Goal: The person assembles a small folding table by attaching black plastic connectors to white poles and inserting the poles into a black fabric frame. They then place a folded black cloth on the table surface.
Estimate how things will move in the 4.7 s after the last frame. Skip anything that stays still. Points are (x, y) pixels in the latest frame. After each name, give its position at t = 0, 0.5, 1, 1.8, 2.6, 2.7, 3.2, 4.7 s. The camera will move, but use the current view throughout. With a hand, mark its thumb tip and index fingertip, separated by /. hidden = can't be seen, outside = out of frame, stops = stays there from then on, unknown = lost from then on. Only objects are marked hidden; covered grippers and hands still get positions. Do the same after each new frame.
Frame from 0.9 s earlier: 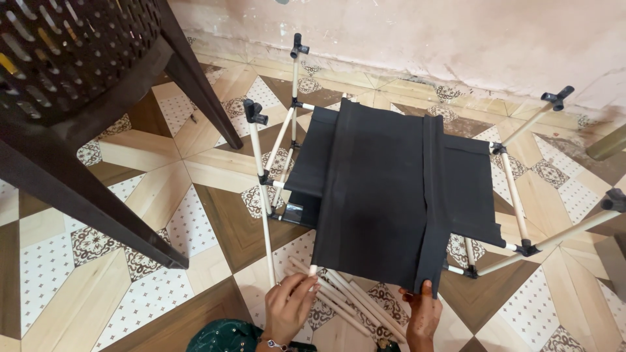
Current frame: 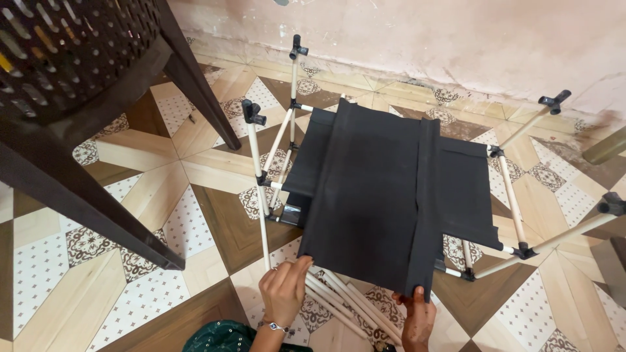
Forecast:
long white pole: (263, 230) (263, 230) (264, 226) (255, 212) (233, 190) (240, 186) (254, 180) (370, 157)
left hand: (308, 263)/(306, 256) (277, 268)/(270, 250) (272, 260)/(262, 251) (262, 269)/(257, 259) (259, 261)/(262, 260) (264, 260)/(267, 257) (269, 262)/(276, 255) (300, 274)/(297, 265)
right hand: (422, 288)/(405, 287) (417, 288)/(400, 288) (416, 286)/(402, 289) (412, 283)/(397, 289) stops

